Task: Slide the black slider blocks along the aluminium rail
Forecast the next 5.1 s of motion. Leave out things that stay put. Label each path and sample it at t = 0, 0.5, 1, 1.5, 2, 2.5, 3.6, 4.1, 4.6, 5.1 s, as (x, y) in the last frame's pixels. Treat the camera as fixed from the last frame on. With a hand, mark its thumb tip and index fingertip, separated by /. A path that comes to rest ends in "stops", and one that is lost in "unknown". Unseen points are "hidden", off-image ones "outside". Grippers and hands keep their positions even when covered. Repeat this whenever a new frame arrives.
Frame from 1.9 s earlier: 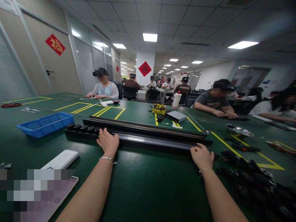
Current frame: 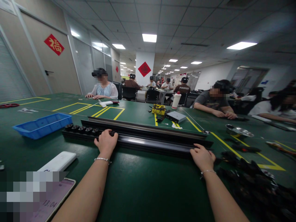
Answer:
black slider block: (111, 133) (112, 134) (114, 134) (117, 135) (121, 136) (123, 136) (130, 138) (132, 138) (135, 138) (139, 140)
left hand: (115, 133)/(112, 131) (116, 132)/(113, 131) (119, 132)/(116, 131) (121, 134)/(117, 131) (126, 136)/(122, 131) (127, 137)/(122, 131) (133, 139)/(129, 132) (135, 139)/(130, 133) (138, 141)/(133, 134) (141, 142)/(136, 135)

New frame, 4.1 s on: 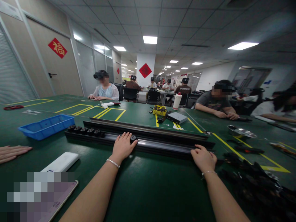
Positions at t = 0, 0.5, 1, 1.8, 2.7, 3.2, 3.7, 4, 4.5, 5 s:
black slider block: (133, 139) (136, 139) (140, 141) (144, 141) (150, 142) (156, 143) (157, 144) (157, 144) (161, 144) (166, 145)
left hand: (136, 140)/(132, 134) (140, 142)/(134, 135) (142, 143)/(138, 136) (146, 146)/(142, 137) (149, 154)/(148, 140) (148, 156)/(153, 143) (148, 157)/(154, 144) (148, 157)/(153, 144) stops
right hand: (193, 151)/(190, 156) (194, 151)/(191, 155) (194, 151)/(190, 155) (194, 151)/(190, 155) (193, 150)/(190, 155) (192, 149)/(189, 153) (159, 151)/(156, 141) (159, 157)/(154, 145) (164, 154)/(157, 146) (167, 154)/(160, 146)

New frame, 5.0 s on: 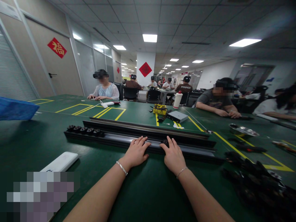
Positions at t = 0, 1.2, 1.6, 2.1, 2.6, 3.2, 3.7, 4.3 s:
black slider block: (166, 144) (181, 145) (187, 145) (188, 145) (193, 146) (200, 146) (211, 149) (219, 151)
right hand: (168, 154)/(160, 145) (179, 146)/(180, 139) (184, 147)/(186, 139) (186, 147)/(188, 139) (190, 147)/(192, 140) (196, 147)/(198, 141) (206, 149)/(209, 145) (212, 151)/(219, 148)

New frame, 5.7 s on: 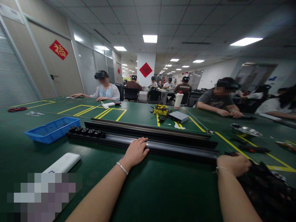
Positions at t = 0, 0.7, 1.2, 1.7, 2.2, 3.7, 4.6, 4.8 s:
black slider block: (98, 133) (98, 133) (98, 133) (98, 133) hidden (106, 133) stops
left hand: (148, 149)/(147, 148) (148, 148)/(146, 144) (140, 141)/(139, 137) (116, 136)/(112, 132) (113, 136)/(105, 131) (111, 133)/(103, 130) (111, 134)/(108, 131) (111, 134)/(108, 131)
right hand: (225, 156)/(234, 152) (226, 153)/(228, 147) (221, 152)/(220, 151) (218, 153)/(217, 151) (195, 147)/(192, 144) (200, 151)/(197, 146) stops

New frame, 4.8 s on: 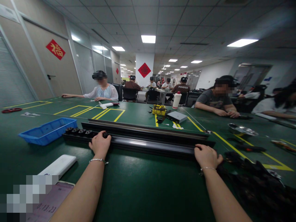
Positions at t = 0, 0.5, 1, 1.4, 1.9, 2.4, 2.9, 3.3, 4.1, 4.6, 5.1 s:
black slider block: (105, 134) (109, 136) (110, 136) (114, 137) (118, 138) (119, 138) (121, 139) (125, 139) (132, 140) (137, 141) (140, 141)
left hand: (108, 135)/(105, 132) (113, 135)/(109, 133) (113, 133)/(112, 134) (114, 133)/(114, 135) (110, 134)/(112, 132) (113, 136)/(114, 133) (116, 136)/(116, 133) (119, 137)/(118, 134) (126, 139)/(126, 135) (131, 140)/(130, 135) (134, 141)/(133, 135)

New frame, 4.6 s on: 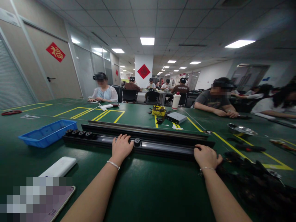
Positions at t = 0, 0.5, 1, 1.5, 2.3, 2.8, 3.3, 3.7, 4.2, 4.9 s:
black slider block: (137, 142) (140, 143) (142, 143) (147, 143) (150, 144) (153, 145) (154, 145) (156, 145) (156, 145) (163, 146)
left hand: (131, 141)/(131, 136) (135, 142)/(133, 137) (138, 142)/(138, 141) (145, 148)/(143, 145) (147, 152)/(146, 145) (148, 154)/(148, 147) (147, 154)/(150, 146) (147, 155)/(151, 146) (146, 154)/(150, 147) (146, 153)/(149, 147)
right hand: (199, 149)/(195, 147) (199, 149)/(195, 147) (199, 149)/(195, 147) (198, 149)/(195, 147) (199, 149)/(195, 147) (191, 147)/(187, 146) (170, 146)/(167, 144) (166, 146)/(164, 137) (159, 156)/(152, 147) (161, 152)/(157, 149)

